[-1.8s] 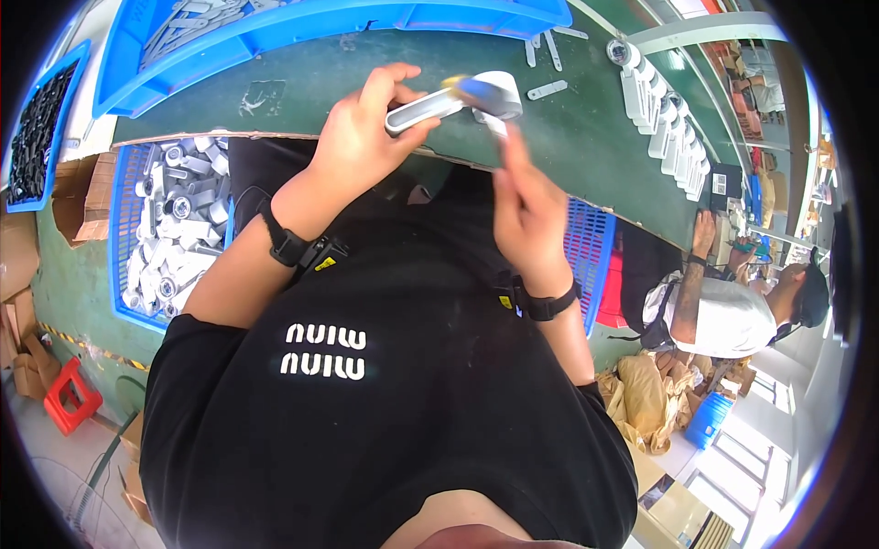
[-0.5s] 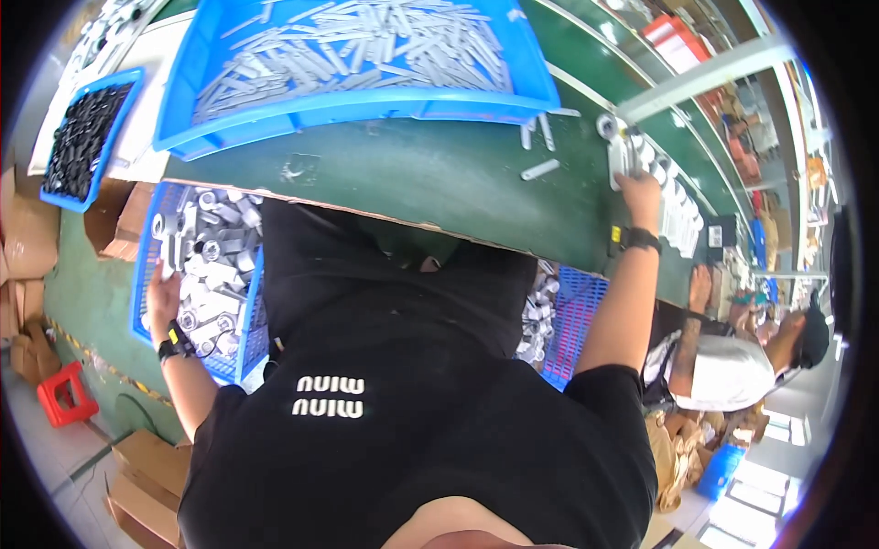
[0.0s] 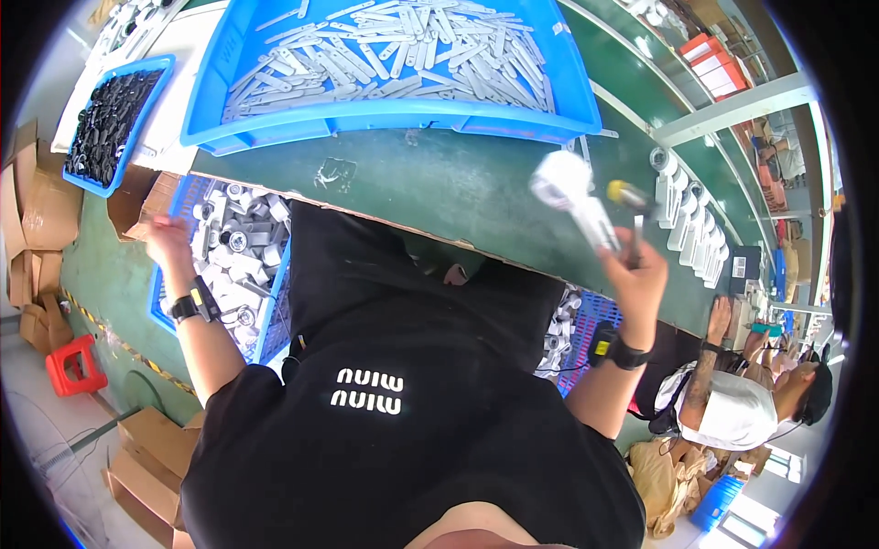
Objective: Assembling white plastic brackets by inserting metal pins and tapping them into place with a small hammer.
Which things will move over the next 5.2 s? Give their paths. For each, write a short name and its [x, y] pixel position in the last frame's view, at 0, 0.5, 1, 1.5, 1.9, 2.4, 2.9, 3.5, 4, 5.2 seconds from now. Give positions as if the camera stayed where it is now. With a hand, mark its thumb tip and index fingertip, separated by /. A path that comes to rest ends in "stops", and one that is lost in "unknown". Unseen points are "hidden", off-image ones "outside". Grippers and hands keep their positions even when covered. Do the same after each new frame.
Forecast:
small hammer with yellow and black head: [636, 217] [555, 200] [623, 224] [618, 224] [600, 199] [564, 178] [540, 178] [526, 179] [557, 197] [591, 244]
white plastic bracket with round head: [581, 203] [475, 212] [475, 212] [475, 212] [475, 212] [472, 206] [480, 210] [465, 205] [474, 208] [474, 204]
left hand: [155, 211]/[164, 218] [411, 26]/[395, 24] [405, 68]/[405, 59] [409, 52]/[416, 52] [477, 217]/[496, 196] [477, 218]/[488, 185] [476, 219]/[473, 210] [493, 235]/[497, 219] [486, 224]/[492, 221] [478, 221]/[495, 216]
right hand: [604, 247]/[611, 231] [548, 236]/[540, 216] [585, 247]/[578, 235] [575, 247]/[569, 230] [535, 227]/[533, 223] [520, 213]/[520, 226] [514, 218]/[519, 222] [510, 217]/[512, 222] [552, 252]/[565, 216] [572, 294]/[590, 259]

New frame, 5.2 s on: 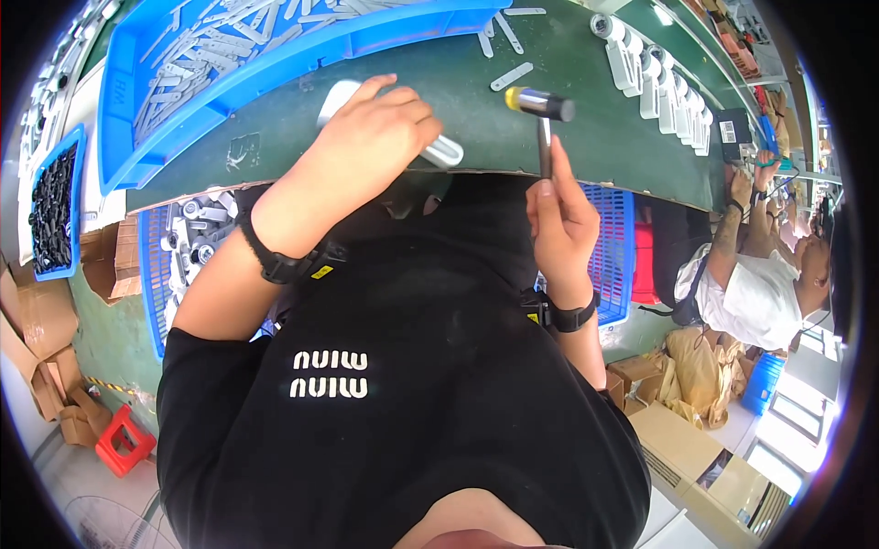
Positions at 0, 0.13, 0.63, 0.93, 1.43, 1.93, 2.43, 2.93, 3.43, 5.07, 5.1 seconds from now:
small hammer with yellow and black head: [543, 124] [521, 130] [485, 128] [488, 117] [486, 91] [460, 108] [562, 84] [454, 98] [450, 96] [532, 82] [533, 82]
white plastic bracket with round head: [390, 124] [415, 105] [421, 102] [417, 102] [421, 101] [420, 102] [424, 101] [421, 103] [423, 105] [378, 129] [378, 129]
flat gray insert strip: [434, 147] [410, 120] [393, 109] [392, 109] [406, 105] [405, 106] [403, 107] [392, 110] [393, 113] hidden hidden
left hand: [402, 139]/[419, 127] [389, 139]/[424, 121] [374, 129]/[365, 90] [383, 121]/[382, 85] [394, 121]/[396, 105] [395, 123]/[395, 107] [397, 122]/[393, 102] [398, 121]/[387, 86] [399, 122]/[389, 96] [270, 20]/[248, 19] [272, 26]/[249, 28]
right hand: [539, 185]/[547, 140] [526, 190]/[530, 146] [501, 187]/[499, 139] [506, 178]/[504, 129] [503, 154]/[498, 110] [504, 159]/[502, 112] [515, 151]/[520, 103] [494, 161]/[483, 112] [496, 153]/[482, 110] [513, 131]/[506, 106] [513, 131]/[506, 106]

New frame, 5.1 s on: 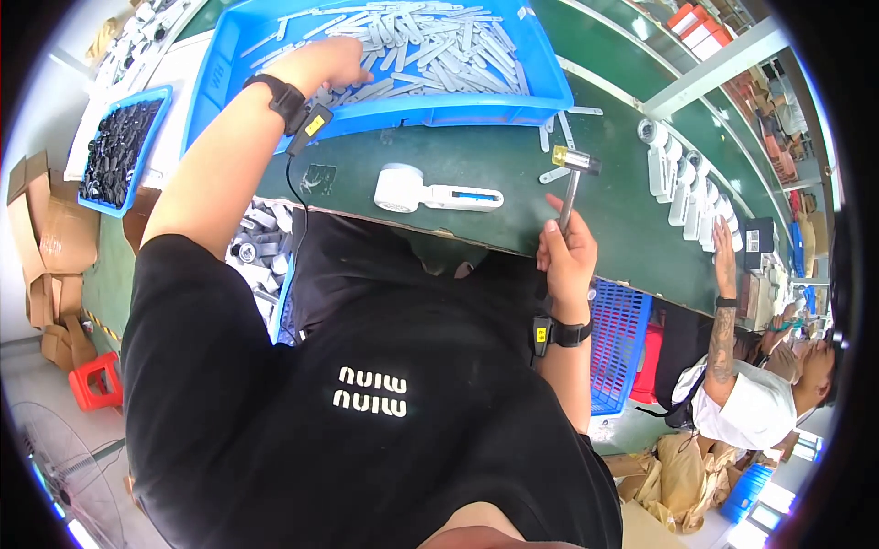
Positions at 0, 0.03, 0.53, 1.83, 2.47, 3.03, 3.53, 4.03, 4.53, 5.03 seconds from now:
small hammer with yellow and black head: [573, 178] [574, 179] [572, 180] [500, 145] [491, 146] [538, 208] [567, 203] [624, 209] [549, 183] [502, 184]
white plastic bracket with round head: [434, 195] [434, 195] [434, 195] [449, 194] [434, 191] [441, 192] [439, 192] [444, 193] [470, 167] [470, 186]
flat gray insert strip: hidden hidden hidden [466, 194] [475, 195] [479, 197] [479, 197] [485, 226] [452, 177] [452, 184]
left hand: [363, 64]/[343, 56] [363, 70]/[343, 65] [337, 75]/[332, 72] [450, 206]/[444, 196] [462, 206]/[467, 194] [457, 205]/[464, 200] [462, 204]/[462, 198] [456, 212]/[482, 206] [432, 198]/[440, 181] [441, 196]/[438, 182]
right hand: [547, 220]/[546, 197] [547, 220]/[546, 197] [537, 216]/[534, 199] [488, 190]/[490, 190] [485, 191]/[486, 191] [559, 259]/[565, 221] [548, 255]/[556, 217] [584, 255]/[611, 219] [539, 243]/[552, 199] [536, 232]/[542, 193]

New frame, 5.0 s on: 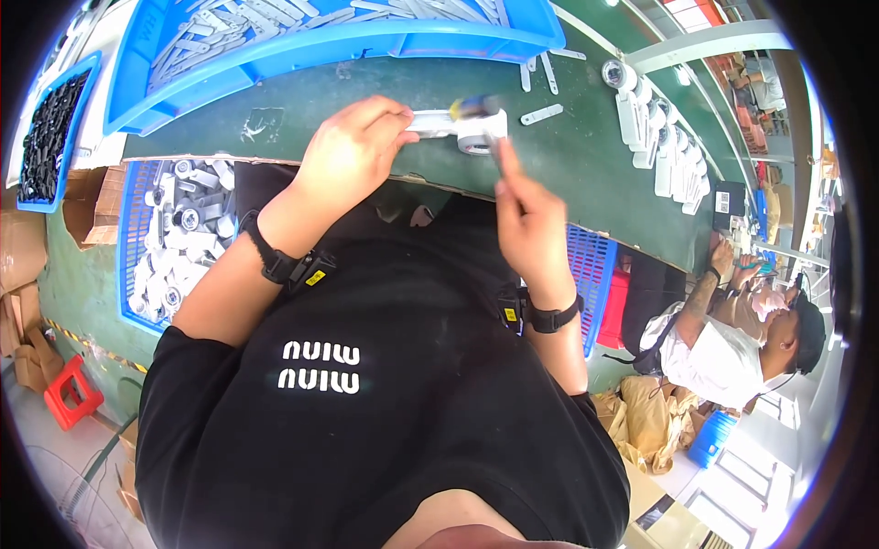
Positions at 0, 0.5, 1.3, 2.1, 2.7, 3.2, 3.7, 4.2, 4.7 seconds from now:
small hammer with yellow and black head: [485, 124] [546, 139] [454, 132] [513, 107] [634, 114] [681, 167] [460, 79] [542, 90] [544, 97]
white plastic bracket with round head: [444, 125] [449, 125] [441, 122] [443, 121] [167, 220] hidden hidden hidden hidden
white plastic bracket with round head: [625, 100] [625, 100] [625, 100] [625, 100] [624, 100] [612, 136] [398, 137] stops
flat gray insert strip: [423, 122] [421, 123] [403, 120] [409, 121] hidden hidden hidden hidden hidden
left hand: [411, 136]/[408, 121] [415, 135]/[406, 120] [415, 134]/[398, 101] [410, 136]/[401, 98] [152, 236]/[150, 224] [148, 212]/[153, 210] [279, 105]/[277, 101] outside outside
right hand: [521, 179]/[532, 136] [515, 193]/[525, 149] [500, 183]/[491, 142] [516, 170]/[532, 128] [627, 128]/[643, 114] [618, 172]/[626, 157] [452, 151]/[454, 120] [494, 140]/[494, 119] [492, 144]/[490, 125]

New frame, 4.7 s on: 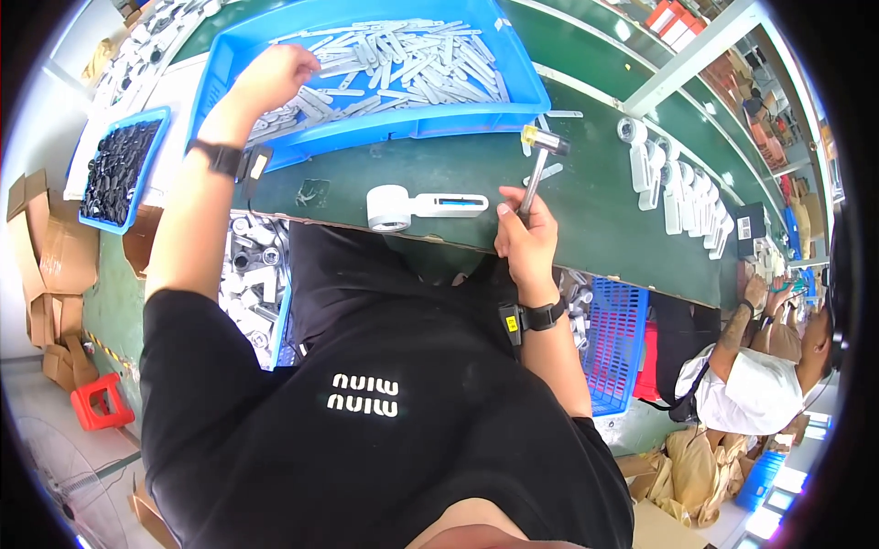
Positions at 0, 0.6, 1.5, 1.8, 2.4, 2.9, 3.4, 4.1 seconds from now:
small hammer with yellow and black head: [541, 158] [504, 147] [482, 148] [476, 150] [563, 190] [497, 207] [534, 204] [557, 186]
white plastic bracket with round head: [423, 206] [434, 202] [435, 204] [428, 201] [432, 200] [433, 201] [430, 201] [461, 194]
left hand: [306, 76]/[318, 69] [432, 217]/[444, 204] [437, 211]/[430, 203] [447, 213]/[445, 198] [442, 210]/[442, 203] [444, 211]/[442, 203] [441, 212]/[451, 198] [423, 206]/[432, 194]
right hand: [501, 205]/[499, 189] [482, 198]/[480, 202] [478, 197]/[482, 197] [476, 197]/[480, 198] [545, 248]/[557, 203] [518, 251]/[517, 214] [525, 251]/[531, 220] [536, 254]/[555, 206]

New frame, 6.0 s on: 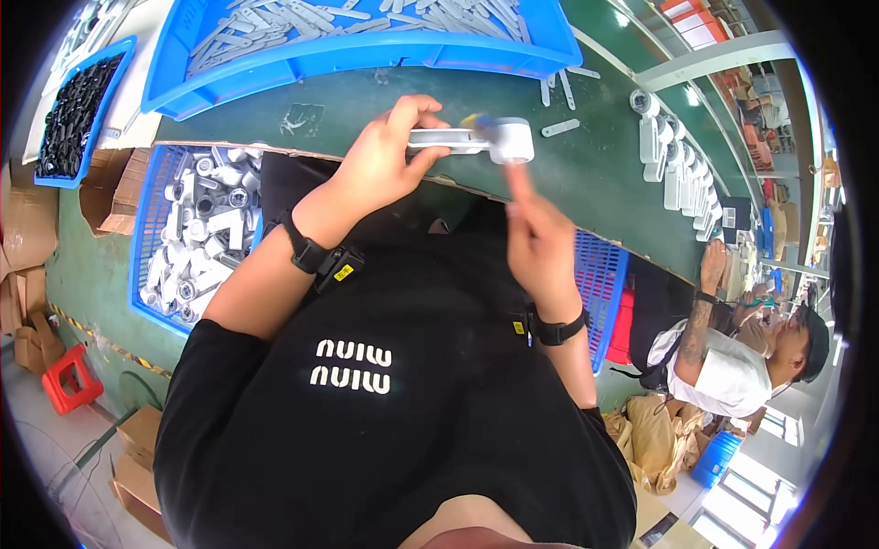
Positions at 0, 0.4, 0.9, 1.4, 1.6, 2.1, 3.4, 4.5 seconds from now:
small hammer with yellow and black head: [494, 141] [493, 136] [571, 136] [545, 126] [564, 128] [561, 125] [549, 133] [559, 91]
white plastic bracket with round head: [475, 140] [474, 139] [440, 110] [422, 140] stops
left hand: [442, 151]/[434, 107] [438, 151]/[436, 118] [473, 135]/[480, 91] outside [284, 9]/[292, 7] [293, 16]/[298, 11] outside [439, 144]/[441, 99]
right hand: [521, 210]/[525, 168] [520, 200]/[520, 158] [546, 189]/[569, 150] [531, 178]/[524, 153] [538, 175]/[530, 153] [538, 176]/[529, 154] [524, 182]/[518, 161] [504, 129]/[496, 131]

